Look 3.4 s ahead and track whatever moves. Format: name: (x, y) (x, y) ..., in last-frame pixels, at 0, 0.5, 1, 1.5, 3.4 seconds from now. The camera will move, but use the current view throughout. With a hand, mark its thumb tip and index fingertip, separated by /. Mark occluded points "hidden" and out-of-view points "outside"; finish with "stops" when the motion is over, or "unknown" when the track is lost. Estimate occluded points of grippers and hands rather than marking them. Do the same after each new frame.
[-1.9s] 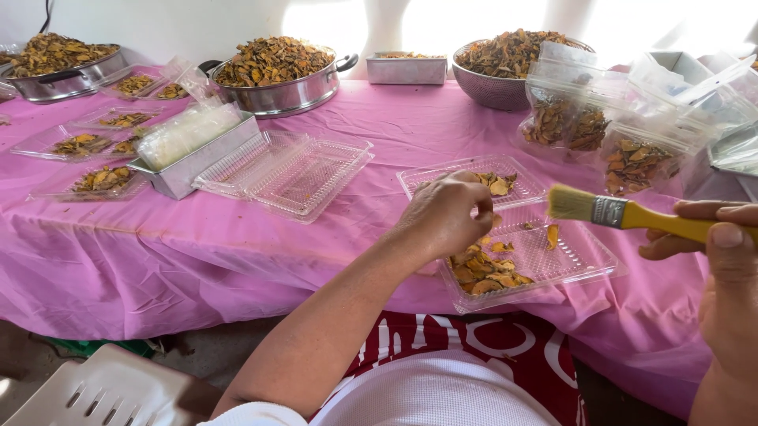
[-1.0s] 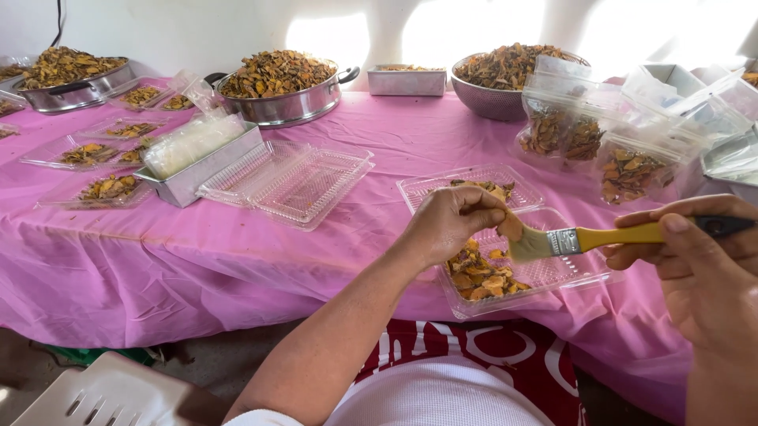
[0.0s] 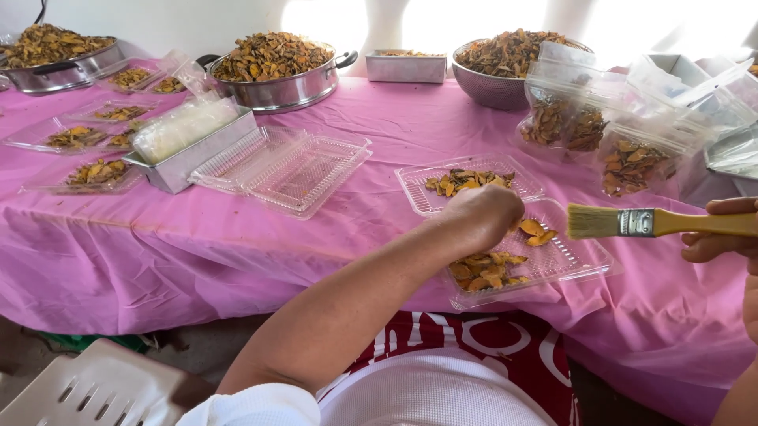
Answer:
yellow-handled paintbrush: (623, 234) (621, 234) (706, 190) (696, 198) (699, 197)
dried orange slice: hidden (525, 220) (543, 211) hidden hidden
left hand: (507, 219)/(505, 221) (518, 216)/(519, 204) (545, 207)/(555, 214) (496, 262)/(513, 261) (449, 236)/(465, 248)

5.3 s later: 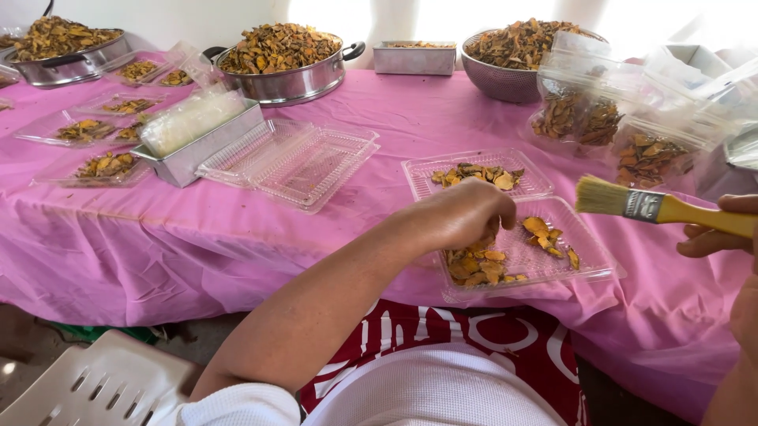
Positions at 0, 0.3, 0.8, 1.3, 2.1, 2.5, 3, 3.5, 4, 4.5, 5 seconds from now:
yellow-handled paintbrush: hidden (627, 232) (631, 232) (626, 234) (610, 235) (619, 220) (602, 237) (640, 230) (673, 225) (652, 235) (578, 264)
dried orange slice: hidden (485, 236) (482, 236) (482, 239) (493, 234) (500, 231) (505, 206) hidden hidden hidden hidden
dried orange slice: hidden hidden hidden hidden hidden hidden hidden hidden hidden (481, 237) (495, 212)
left hand: (487, 234)/(514, 233) (494, 229)/(510, 208) (479, 225)/(502, 198) (480, 238)/(493, 232) (485, 227)/(491, 226) (488, 220)/(497, 203) (494, 194)/(502, 178) (502, 230)/(513, 241) (459, 231)/(479, 246) (464, 241)/(478, 245) (490, 216)/(490, 212)

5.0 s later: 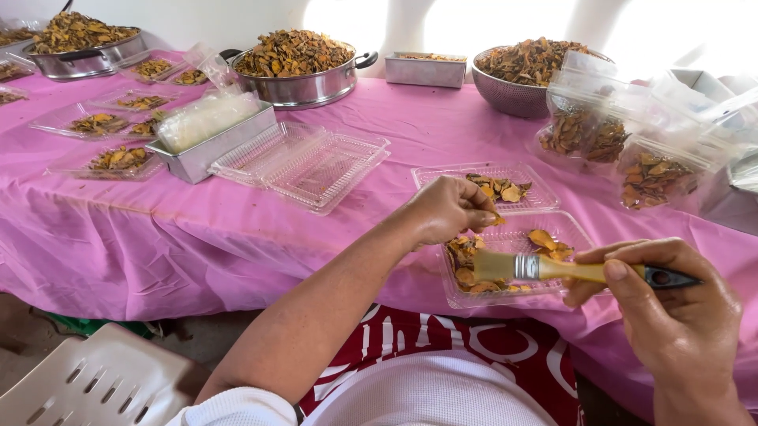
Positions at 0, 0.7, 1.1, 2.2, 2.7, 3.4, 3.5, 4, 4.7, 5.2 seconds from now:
yellow-handled paintbrush: (578, 271) (629, 233) (700, 211) (592, 236) (596, 233) (671, 227) (674, 231) (609, 235) (595, 239) (606, 244)
clear clamshell container with dried slices: (513, 233) (513, 233) (513, 233) (495, 235) (501, 213) (528, 215) stops
dried orange slice: (499, 220) (524, 225) (546, 224) hidden hidden hidden hidden hidden hidden hidden
left hand: (493, 224)/(494, 219) (515, 230)/(518, 221) (541, 222)/(544, 228) (374, 283)/(366, 251) (377, 296)/(355, 265) (465, 252)/(480, 244) (464, 246)/(478, 247) (489, 226)/(490, 226) (491, 219)/(494, 220) (471, 218)/(476, 221)
right hand: (614, 263)/(611, 258) (673, 229)/(658, 226) outside/(727, 209) (574, 264)/(568, 255) (572, 249)/(573, 239) (690, 240)/(682, 224) (700, 242)/(687, 226) (641, 244)/(628, 230) (638, 240)/(620, 233) (646, 240)/(623, 235)

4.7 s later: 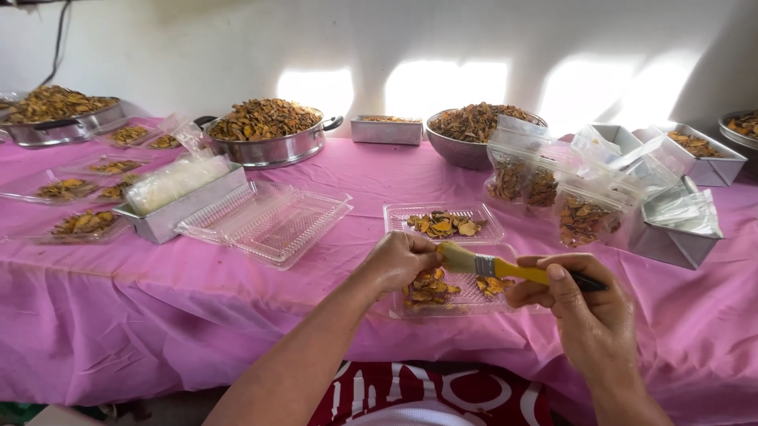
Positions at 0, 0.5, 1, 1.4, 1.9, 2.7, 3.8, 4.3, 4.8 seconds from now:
yellow-handled paintbrush: (521, 272) (532, 276) (533, 273) (529, 283) (527, 261) (517, 274) (596, 252) (580, 258) (584, 260)
dried orange slice: (439, 252) (432, 256) (429, 259) (435, 272) (434, 264) (429, 275) (473, 265) hidden hidden
left hand: (441, 260)/(445, 261) (422, 260)/(428, 262) (424, 266)/(425, 262) (427, 274)/(432, 273) (421, 263)/(432, 259) (414, 272)/(427, 267) (468, 261)/(470, 266) (418, 293)/(435, 295) (422, 293)/(437, 299)
right hand: (554, 271)/(541, 266) (561, 270)/(545, 268) (567, 269)/(551, 267) (564, 268)/(547, 273) (568, 260)/(553, 260) (555, 264)/(542, 267) (635, 245)/(619, 247) (623, 249)/(607, 251) (626, 251)/(608, 254)

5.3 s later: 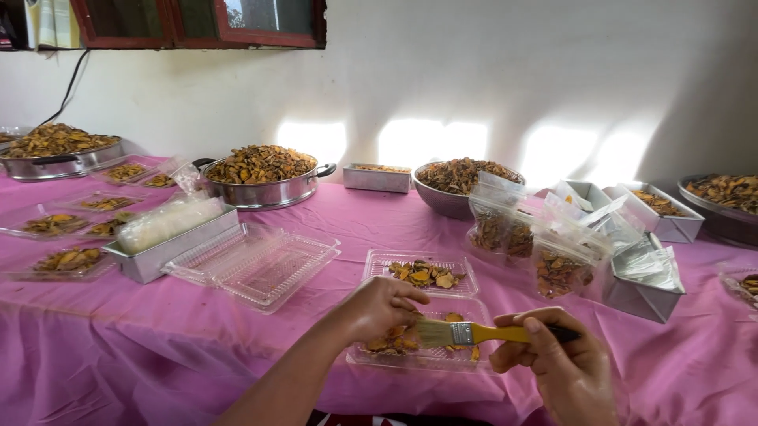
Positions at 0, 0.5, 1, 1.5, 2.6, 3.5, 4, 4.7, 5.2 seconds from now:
yellow-handled paintbrush: (497, 334) (481, 332) (480, 331) (493, 328) (560, 306) (544, 312) (535, 314) (484, 331) (538, 308)
dried orange slice: (416, 319) (399, 307) (406, 297) (407, 304) hidden hidden hidden hidden hidden
dried orange slice: hidden hidden hidden hidden hidden hidden (417, 327) (414, 307) (442, 300)
left hand: (416, 321)/(429, 302) (398, 309)/(409, 292) (406, 302)/(409, 282) (403, 303)/(407, 281) (416, 322)/(441, 315) (429, 322)/(434, 349) (412, 323)/(424, 329) (410, 302)/(412, 286) (436, 296)/(444, 286)
right hand: (535, 325)/(521, 322) (519, 325)/(501, 323) (505, 331)/(485, 326) (511, 327)/(495, 318) (596, 303)/(580, 301) (578, 313)/(560, 307) (568, 316)/(548, 310) (514, 326)/(498, 324) (569, 312)/(553, 302)

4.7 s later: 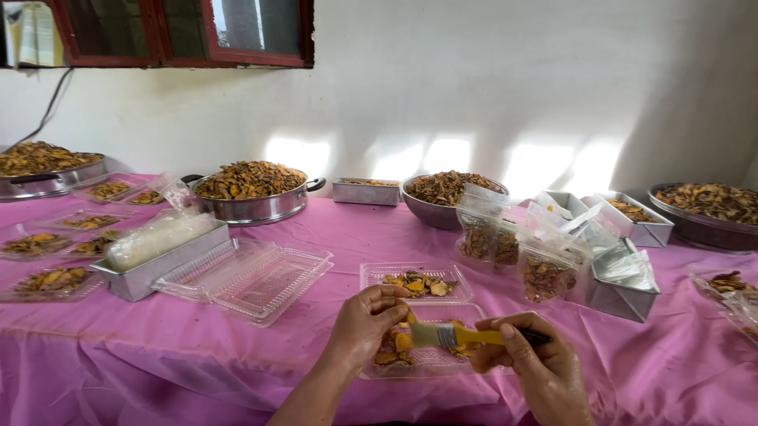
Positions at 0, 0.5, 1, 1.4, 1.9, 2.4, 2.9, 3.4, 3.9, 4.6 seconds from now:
yellow-handled paintbrush: (478, 336) (529, 312) (532, 315) (511, 325) (489, 324) (557, 300) (565, 303) (550, 308) (517, 313) (539, 313)
dried orange slice: (410, 316) (436, 308) hidden hidden hidden hidden hidden hidden hidden hidden
dried orange slice: hidden hidden hidden (414, 329) (409, 313) (444, 293) hidden hidden hidden hidden
dried orange slice: hidden hidden hidden hidden hidden hidden hidden (422, 325) (427, 307) (439, 305)
left hand: (406, 311)/(407, 296) (431, 305)/(438, 294) (400, 354)/(406, 353) (412, 332)/(414, 328) (406, 317)/(408, 306) (441, 301)/(434, 298) (408, 342)/(432, 334) (416, 330)/(424, 331) (424, 314)/(426, 303) (436, 310)/(442, 294)
right hand: (508, 330)/(491, 329) (558, 314)/(542, 305) (560, 314)/(542, 308) (541, 326)/(526, 320) (526, 322)/(510, 318) (594, 304)/(577, 299) (608, 303)/(595, 297) (586, 303)/(575, 304) (549, 310)/(541, 310) (566, 303)/(562, 304)

